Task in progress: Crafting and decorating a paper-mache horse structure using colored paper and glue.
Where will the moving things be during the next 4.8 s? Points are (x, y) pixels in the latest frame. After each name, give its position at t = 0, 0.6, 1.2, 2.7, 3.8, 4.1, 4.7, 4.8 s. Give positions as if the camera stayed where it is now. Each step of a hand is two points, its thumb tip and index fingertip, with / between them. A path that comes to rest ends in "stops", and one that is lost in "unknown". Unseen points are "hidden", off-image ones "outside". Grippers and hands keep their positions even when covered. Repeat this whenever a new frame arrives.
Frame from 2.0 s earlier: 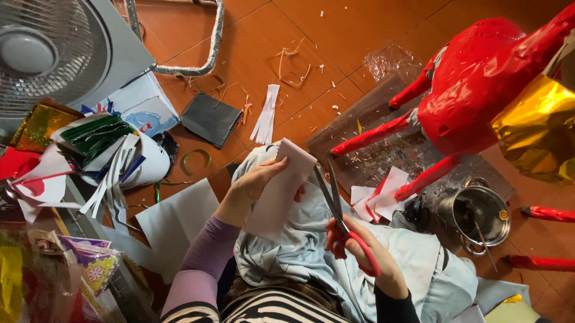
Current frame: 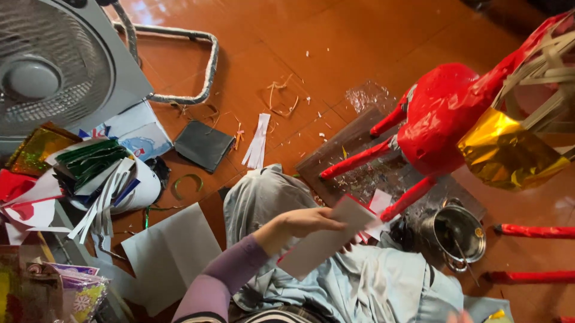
red paper strip with white back: (328, 238) (369, 247) hidden (352, 223) (352, 222) (349, 213) (345, 215) (345, 217)
thin glue brush: (460, 251) (460, 251) (462, 264) (365, 214) (368, 209) (365, 204) stops
left hand: (344, 228)/(354, 239) (330, 249)/(338, 244) (351, 220)/(357, 228) (341, 234)/(344, 237) (342, 233)/(347, 234) (339, 230)/(343, 232) stops

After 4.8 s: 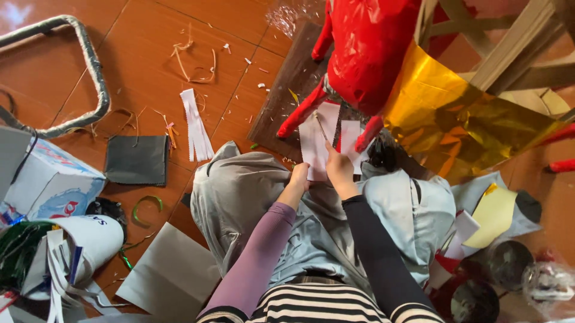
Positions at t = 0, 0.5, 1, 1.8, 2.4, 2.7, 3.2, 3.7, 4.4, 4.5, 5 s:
red paper strip with white back: (313, 145) (308, 150) (306, 144) (304, 141) (304, 163) (321, 181) (326, 187) (335, 166) (362, 145) (363, 131) (366, 80)
thin glue brush: (322, 131) (317, 158) hidden hidden (428, 153) stops
left hand: (310, 162)/(316, 162) (306, 164)/(315, 163) (303, 156)/(309, 154) (303, 158)/(304, 147) (294, 172)/(298, 149) (296, 200)/(309, 174) (293, 205)/(306, 185) (282, 175)/(281, 173) (279, 174)/(280, 158) (295, 175)/(301, 163) (313, 53)/(337, 20)
right hand: (330, 154)/(325, 142) (323, 178)/(322, 168) (393, 200)/(391, 194) (449, 155)/(429, 145) (373, 162)/(353, 160) (367, 162)/(326, 158) (369, 160)/(342, 151) (389, 158)/(359, 140) (398, 151)/(374, 118) (404, 140)/(383, 103) (445, 93)/(414, 39)

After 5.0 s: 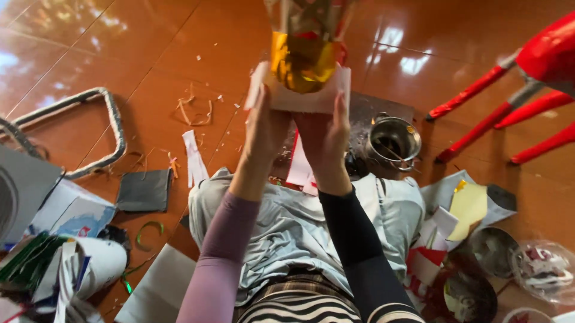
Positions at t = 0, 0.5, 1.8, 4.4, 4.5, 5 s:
red paper horse with bamboo head and gold muzzle: (305, 49) (305, 49) (305, 49) (305, 49) (305, 49) (348, 61)
red paper strip with white back: (301, 99) (334, 43) outside outside stops
left hand: (262, 86)/(278, 68) (247, 24)/(269, 14) outside (286, 13)/(276, 14) (258, 8)/(247, 2) (288, 126)/(284, 116)
right hand: (346, 94)/(323, 68) (347, 51)/(334, 31) (381, 13)/outside (407, 6)/outside (421, 20)/(436, 7) (333, 128)/(335, 115)

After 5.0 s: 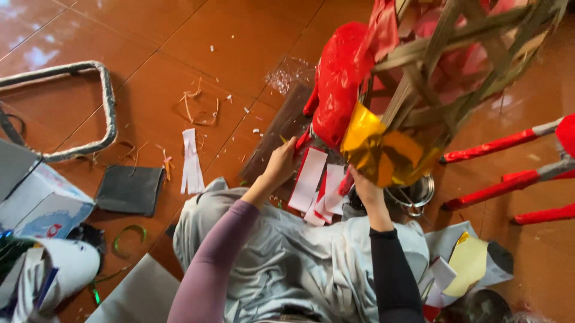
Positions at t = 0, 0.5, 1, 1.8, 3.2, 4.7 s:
red paper horse with bamboo head and gold muzzle: (377, 99) (365, 107) (364, 99) (374, 126) stops
red paper strip with white back: (308, 179) (308, 179) (308, 179) (308, 179) (308, 179) (312, 203)
thin glue brush: (410, 201) (410, 201) (410, 201) (402, 202) (393, 205) (338, 218)
left hand: (300, 157)/(298, 145) (299, 160)/(292, 131) (302, 156)/(302, 136) (304, 207)/(299, 206) (301, 212)/(288, 202) (308, 219)/(309, 209)
right hand: (351, 168)/(355, 156) (348, 174)/(353, 162) (348, 198)/(358, 181) (403, 213)/(413, 205) (395, 221)/(400, 218) (355, 239)/(351, 225)

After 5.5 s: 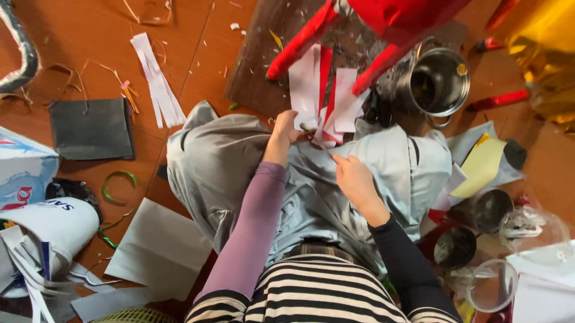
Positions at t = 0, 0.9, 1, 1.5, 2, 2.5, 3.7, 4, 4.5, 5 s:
red paper horse with bamboo head and gold muzzle: (413, 18) (413, 18) (413, 18) (413, 18) (413, 18) (413, 18) (413, 18) (413, 18) outside outside
red paper strip with white back: (304, 88) (306, 97) (307, 97) (312, 90) (300, 97) (330, 115) outside outside outside outside
thin glue brush: (322, 147) (322, 85) (334, 87) (348, 83) (350, 186) (515, 182) (515, 182) hidden hidden hidden
left hand: (298, 113)/(303, 111) (300, 121)/(306, 121) (298, 120)/(304, 119) (304, 112)/(311, 112) (292, 105)/(300, 102) (312, 119)/(325, 89) outside outside unknown
right hand: (340, 163)/(336, 155) (323, 110)/(318, 91) (329, 111)/(326, 91) (335, 104)/(333, 87) (347, 181)/(341, 167) (374, 108)/(351, 107) outside outside outside outside

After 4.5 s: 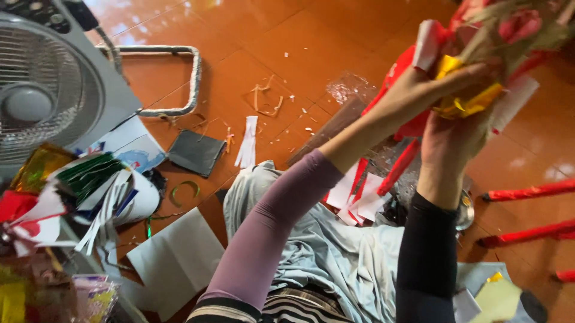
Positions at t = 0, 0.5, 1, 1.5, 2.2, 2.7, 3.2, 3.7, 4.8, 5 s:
red paper horse with bamboo head and gold muzzle: (458, 76) (457, 83) (463, 76) (464, 56) (462, 67) (467, 67) (448, 81) stops
red paper strip with white back: (428, 45) (427, 47) (439, 35) (442, 29) (451, 41) (461, 29) (430, 60) (437, 39) (435, 60) (443, 60)
left hand: (474, 73)/(466, 43) (462, 75)/(446, 28) (468, 71)/(479, 61) (469, 68)/(467, 34) (477, 70)/(458, 3) (457, 59)/(456, 5) (436, 54)/(442, 29) (437, 54)/(441, 43) (423, 47)/(462, 69) (429, 45)/(466, 63)
right hand: (504, 99)/(496, 67) (500, 101)/(470, 75) (503, 85)/(547, 59) (498, 89)/outside (493, 86)/(571, 51) (500, 82)/(553, 42) (497, 67)/(552, 41) (492, 77)/(559, 44) unknown

